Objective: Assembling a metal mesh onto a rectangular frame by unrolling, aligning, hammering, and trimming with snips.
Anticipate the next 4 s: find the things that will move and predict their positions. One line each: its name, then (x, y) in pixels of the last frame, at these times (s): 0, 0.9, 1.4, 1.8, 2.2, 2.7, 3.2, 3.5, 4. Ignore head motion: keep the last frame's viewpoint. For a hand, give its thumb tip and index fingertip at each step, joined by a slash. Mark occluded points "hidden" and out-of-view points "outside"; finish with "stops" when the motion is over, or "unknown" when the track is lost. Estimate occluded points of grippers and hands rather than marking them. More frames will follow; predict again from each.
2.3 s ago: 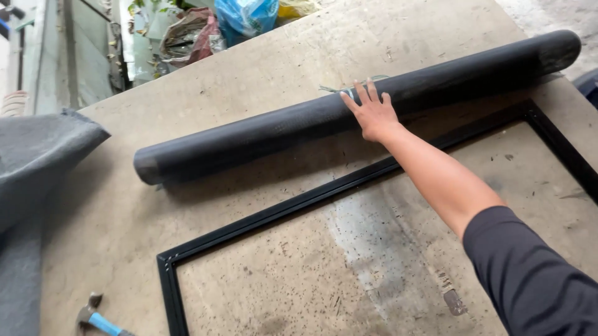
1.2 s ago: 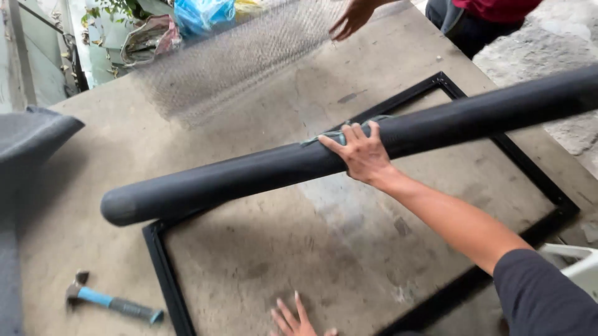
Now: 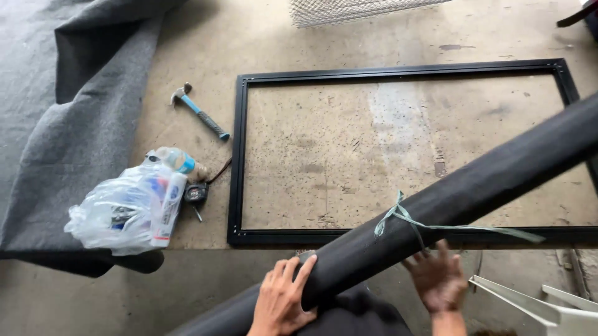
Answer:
black screen roll tied with green string: (397, 233) (219, 143) (83, 88) (108, 119) (86, 116) stops
diamond wire mesh sheet: (360, 9) (360, 9) (360, 9) (360, 9) (360, 9) (360, 9) (360, 9) outside (465, 27)
left hand: (314, 309)/(312, 257) (189, 252)/(139, 216) (91, 192)/(27, 160) (107, 195)/(65, 177) (263, 232)/(267, 213) (290, 167)/(293, 161) outside (354, 37)/(350, 40) (378, 116)/(380, 113)
right hand: (458, 253)/(440, 238) (189, 158)/(224, 121) (195, 207)/(215, 164) (253, 233)/(264, 205) (308, 253)/(316, 240) (373, 225)/(382, 208) (392, 220)/(405, 193) (391, 223)/(405, 193) (470, 131)/(486, 128)

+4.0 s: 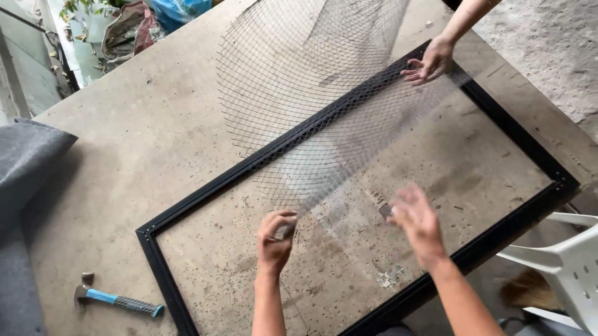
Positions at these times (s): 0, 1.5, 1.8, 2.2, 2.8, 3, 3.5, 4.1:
left hand: (298, 223)/(298, 221) outside outside outside outside outside outside outside
right hand: (394, 208)/(407, 183) outside/(330, 329) outside/(329, 331) outside/(326, 333) outside outside outside outside

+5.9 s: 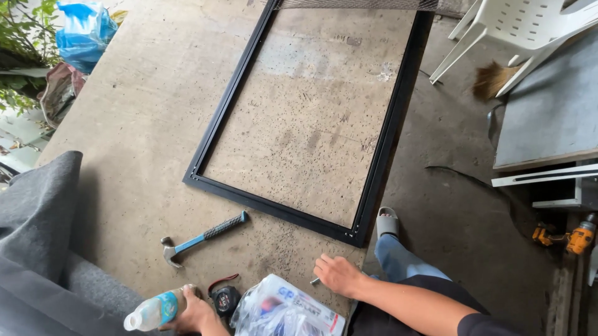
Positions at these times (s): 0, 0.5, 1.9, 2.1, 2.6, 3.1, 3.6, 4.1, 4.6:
diamond wire mesh sheet: (364, 5) (364, 5) outside outside outside (320, 10) outside outside outside
plastic water bottle with blue label: (161, 310) (181, 302) stops
white plastic bag of supplies: (283, 313) hidden hidden hidden hidden hidden hidden (342, 140) (342, 140)
right hand: (325, 268)/(326, 276) (343, 261)/(333, 255) outside outside outside (434, 10)/(434, 11) outside (457, 52)/outside (453, 32)/outside

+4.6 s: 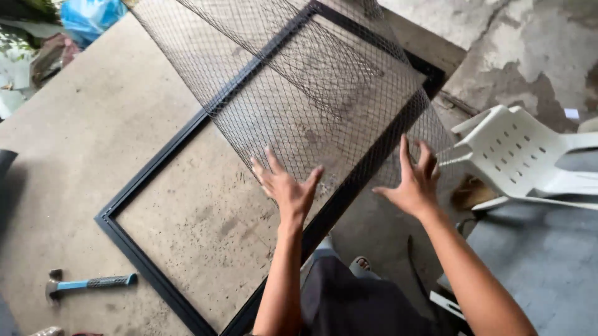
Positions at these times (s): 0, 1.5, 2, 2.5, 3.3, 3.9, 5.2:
diamond wire mesh sheet: (308, 89) (261, 116) (226, 134) (273, 143) (244, 180) (225, 214) (212, 221)
left hand: (321, 169)/(265, 147) (212, 223)/(183, 237) (274, 208)/(220, 203) (233, 260)/(196, 251) (159, 334)/(140, 306) outside/(98, 333) outside

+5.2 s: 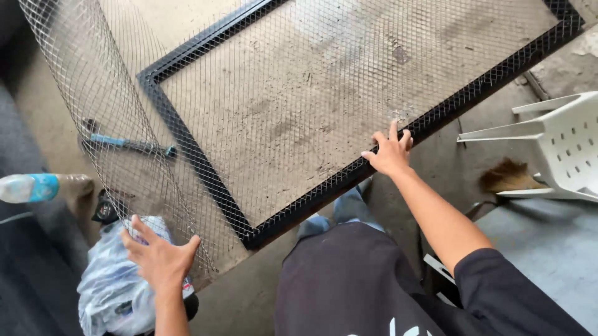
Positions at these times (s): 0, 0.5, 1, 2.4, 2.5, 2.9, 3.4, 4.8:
diamond wire mesh sheet: (280, 103) (289, 98) (293, 87) (379, 29) (380, 28) (368, 43) (380, 31) (387, 27)
left hand: (197, 236)/(132, 219) (204, 220)/(148, 204) (193, 155)/(146, 140) outside outside outside stops
right hand: (364, 154)/(373, 146) (360, 153)/(370, 148) (361, 154)/(370, 143) (367, 134)/(370, 142) (364, 135)/(369, 145) (417, 87)/(419, 81) (499, 53)/(516, 55) (470, 42)/(499, 32)

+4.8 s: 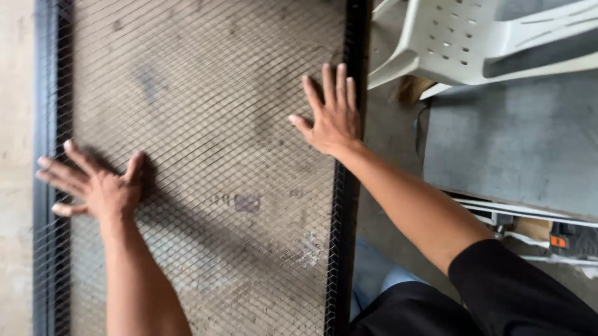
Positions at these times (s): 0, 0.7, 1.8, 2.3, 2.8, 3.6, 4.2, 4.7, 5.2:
diamond wire mesh sheet: (201, 210) (210, 217) (195, 250) (199, 300) outside outside outside outside outside
left hand: (145, 153)/(63, 149) (142, 149)/(74, 148) (250, 186)/(214, 185) (279, 269)/(237, 253) outside outside outside outside outside
right hand: (292, 119)/(305, 78) (294, 116)/(308, 75) (288, 218)/(282, 164) (304, 277)/(292, 223) (308, 272)/(295, 216) outside outside outside outside

